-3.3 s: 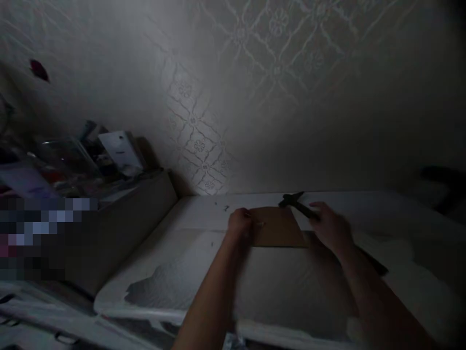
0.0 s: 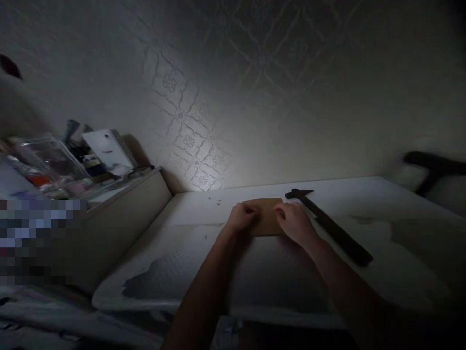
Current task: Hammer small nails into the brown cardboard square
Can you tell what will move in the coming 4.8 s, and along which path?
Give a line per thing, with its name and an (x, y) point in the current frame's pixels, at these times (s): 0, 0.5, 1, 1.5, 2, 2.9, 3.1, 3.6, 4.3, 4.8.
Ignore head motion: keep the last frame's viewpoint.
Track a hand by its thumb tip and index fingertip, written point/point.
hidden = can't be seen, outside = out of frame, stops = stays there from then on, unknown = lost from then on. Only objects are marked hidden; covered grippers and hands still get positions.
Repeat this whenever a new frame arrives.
black hammer: (320, 216) (320, 216) (320, 216) (318, 215) (308, 206) (293, 209) stops
left hand: (257, 214)/(258, 217) (256, 214)/(257, 216) (255, 217)/(258, 216) (254, 218)/(258, 217) (258, 206)/(258, 212) (246, 190)/(258, 207) stops
right hand: (280, 213)/(273, 212) (280, 212)/(274, 211) (293, 207)/(289, 204) (311, 211)/(310, 201) (299, 206)/(295, 196) (288, 212)/(275, 201) stops

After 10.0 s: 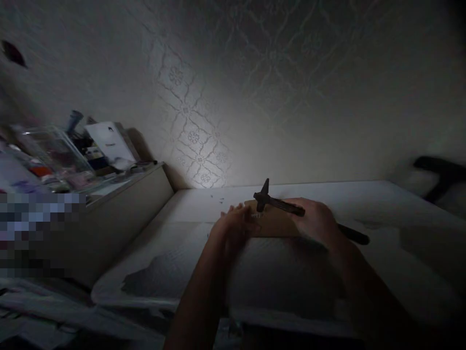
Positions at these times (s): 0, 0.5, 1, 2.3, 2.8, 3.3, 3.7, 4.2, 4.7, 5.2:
black hammer: (300, 211) (300, 213) (301, 212) (310, 209) (321, 212) (319, 212) (318, 213) (320, 214) (317, 213) (324, 221)
left hand: (258, 231)/(252, 208) (258, 231)/(251, 208) (258, 232)/(251, 208) (260, 232)/(251, 208) (217, 198)/(217, 195) (210, 198)/(212, 200) (213, 198)/(213, 199) (213, 199)/(214, 199) (214, 199)/(214, 200) (251, 201)/(254, 201)
right hand: (292, 212)/(281, 202) (292, 214)/(280, 203) (293, 214)/(281, 203) (300, 209)/(292, 198) (315, 211)/(314, 205) (315, 214)/(314, 209) (314, 214)/(312, 211) (314, 215)/(311, 210) (312, 213)/(310, 209) (309, 206)/(306, 201)

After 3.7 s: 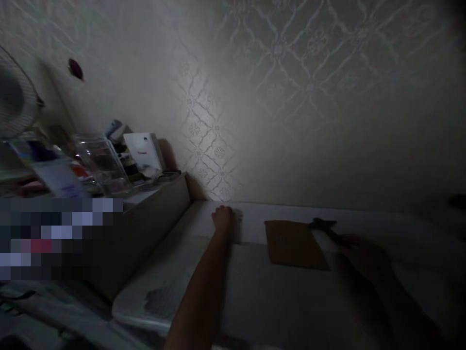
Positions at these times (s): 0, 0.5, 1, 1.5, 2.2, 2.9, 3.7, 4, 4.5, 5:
black hammer: (347, 243) (348, 245) (346, 244) (357, 255) (358, 256) (358, 256) (358, 256) (354, 253) (349, 240) (336, 242)
left hand: (232, 213)/(231, 214) (232, 213)/(232, 213) (234, 214)/(233, 215) (276, 222)/(278, 222) (284, 236)/(287, 237) (287, 237)/(286, 240) (286, 237)/(286, 242) (285, 229)/(284, 239) (281, 220)/(287, 237) (286, 260)/(278, 231)
right hand: (342, 244)/(338, 240) (341, 245)/(337, 238) (340, 243)/(336, 237) (339, 236)/(334, 229) (323, 236)/(317, 231) (322, 237)/(315, 232) (325, 238)/(319, 231) (344, 245)/(342, 234) (339, 238)/(334, 226) (325, 241)/(314, 227)

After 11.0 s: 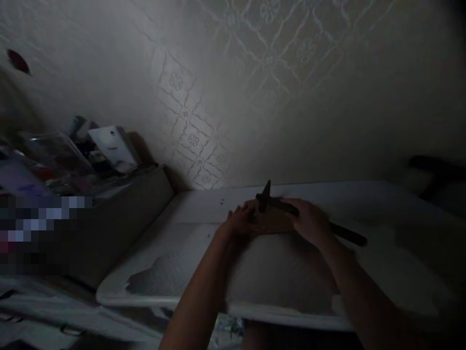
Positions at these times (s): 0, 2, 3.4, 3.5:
black hammer: (297, 212) (323, 213) (327, 222) (327, 222)
left hand: (269, 231)/(257, 207) (257, 211)/(248, 204) (228, 206)/(230, 204) (228, 206)/(230, 205)
right hand: (292, 213)/(281, 202) (319, 214)/(316, 207) (303, 206)/(300, 200) (291, 210)/(286, 203)

